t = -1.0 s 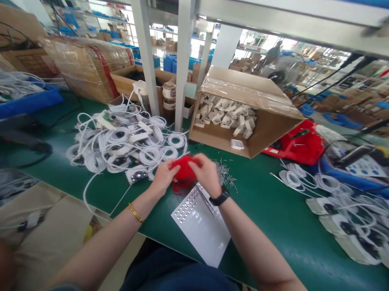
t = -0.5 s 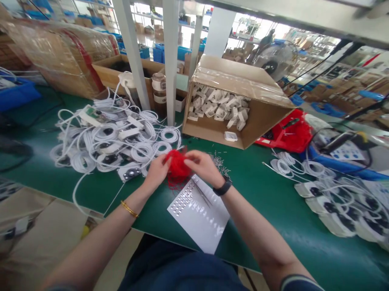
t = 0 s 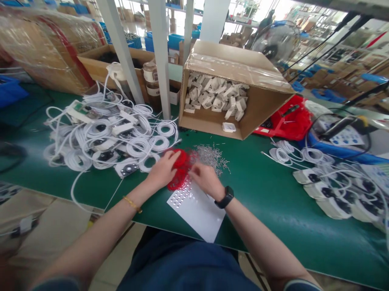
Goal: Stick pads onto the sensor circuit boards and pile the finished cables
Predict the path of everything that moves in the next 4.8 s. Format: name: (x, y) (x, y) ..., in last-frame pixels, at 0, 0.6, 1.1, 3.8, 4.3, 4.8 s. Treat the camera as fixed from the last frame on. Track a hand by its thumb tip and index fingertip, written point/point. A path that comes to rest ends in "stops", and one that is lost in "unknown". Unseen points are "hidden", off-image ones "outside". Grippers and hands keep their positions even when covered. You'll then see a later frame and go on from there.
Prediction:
white sheet of adhesive pads: (197, 209) (197, 209) (203, 202) (227, 203) stops
sensor with green circuit board and coiled white cable: hidden hidden hidden (170, 195) (189, 204) (191, 209)
left hand: (173, 167)/(179, 157) (181, 178)/(182, 177) (177, 197)/(182, 188) (176, 197)/(159, 188) (187, 212)/(187, 194) (192, 215)/(193, 194)
right hand: (191, 173)/(191, 174) (206, 181)/(203, 181) (214, 174)/(209, 178) (174, 198)/(173, 182) (186, 209)/(188, 192) (197, 201)/(190, 200)

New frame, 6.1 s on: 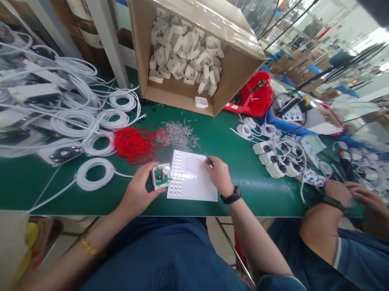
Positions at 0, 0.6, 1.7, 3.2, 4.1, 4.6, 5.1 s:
dark metal tweezers: (210, 161) (203, 161) (159, 162) (152, 159) (171, 170) (173, 171) (152, 104)
sensor with green circuit board and coiled white cable: (161, 175) (162, 171) (151, 175) (150, 179) (154, 176) (156, 168) (157, 171)
single red rubber ring: (192, 165) (192, 165) hidden (152, 180) (156, 177) (157, 170) (159, 171)
left hand: (163, 186)/(158, 165) (164, 181)/(158, 160) (157, 189)/(152, 163) (151, 194)/(144, 171) (146, 169)/(147, 165) (155, 181)/(147, 155) (155, 182)/(152, 160)
right hand: (205, 164)/(204, 165) (202, 164)/(201, 166) (156, 166)/(156, 168) (150, 163)/(156, 167) (161, 168)/(157, 176) (155, 180)/(154, 170) (154, 112)/(152, 108)

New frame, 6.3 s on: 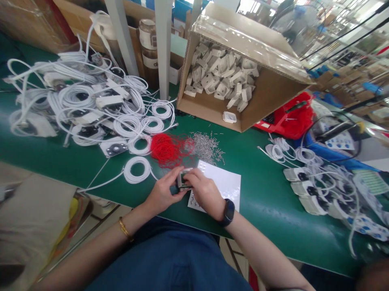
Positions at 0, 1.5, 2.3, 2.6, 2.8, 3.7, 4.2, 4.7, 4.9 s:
dark metal tweezers: (186, 187) hidden hidden (184, 184) (187, 184) (198, 180) (206, 177) hidden hidden
left hand: (183, 189)/(184, 169) (185, 189)/(185, 169) (184, 189)/(185, 169) (184, 189)/(185, 170) (184, 189)/(186, 170) (188, 197)/(188, 175) (186, 198)/(184, 170) (188, 198)/(184, 171) (179, 184)/(184, 170)
right hand: (191, 183)/(183, 180) (195, 176)/(190, 172) (190, 180)/(185, 179) stops

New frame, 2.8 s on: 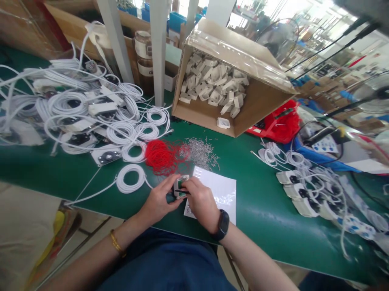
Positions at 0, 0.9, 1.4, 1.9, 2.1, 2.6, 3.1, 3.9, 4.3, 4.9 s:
dark metal tweezers: (182, 191) (194, 186) (201, 183) hidden hidden hidden (212, 193) (230, 199) (230, 199) (220, 197)
left hand: (179, 196)/(181, 177) (184, 205)/(183, 182) (181, 207)/(179, 178) (184, 206)/(179, 178) (174, 192)/(179, 177) (181, 199)/(180, 173) (182, 197)/(181, 172) (181, 197)/(189, 175) (182, 197)/(189, 174) (183, 201)/(184, 175)

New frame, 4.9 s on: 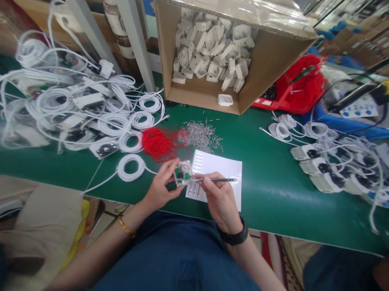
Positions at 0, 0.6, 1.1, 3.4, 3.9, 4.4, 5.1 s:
sensor with green circuit board and coiled white cable: (183, 173) (182, 176) (181, 175) (177, 179) (182, 184) (174, 181) (184, 190)
white plastic sensor cover: hidden hidden hidden hidden (196, 177) (186, 174) (193, 185)
left hand: (182, 186)/(180, 161) (182, 188)/(179, 162) (182, 187)/(179, 161) (181, 192)/(172, 166) (185, 190)/(184, 170) (183, 189)/(180, 165) (186, 194)/(185, 177)
right hand: (207, 178)/(208, 181) (198, 176)/(201, 177) (196, 174)/(199, 175) unknown

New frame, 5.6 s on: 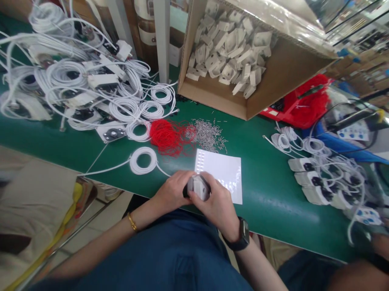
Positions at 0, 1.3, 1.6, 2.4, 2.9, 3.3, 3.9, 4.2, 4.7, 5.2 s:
dark metal tweezers: hidden hidden (213, 193) (216, 198) (219, 202) (219, 196) (235, 173) (238, 173) hidden hidden
sensor with green circuit board and coiled white cable: (193, 188) (193, 182) (190, 188) (193, 207) (195, 224) (193, 218) (194, 178) (198, 176) (207, 177) (195, 167)
white plastic sensor cover: (199, 187) (223, 180) (223, 180) (223, 180) (223, 180) (223, 180) (225, 177) (229, 174) (216, 176) (201, 167)
left hand: (195, 195)/(197, 176) (188, 187)/(192, 164) (185, 186)/(192, 170) unknown

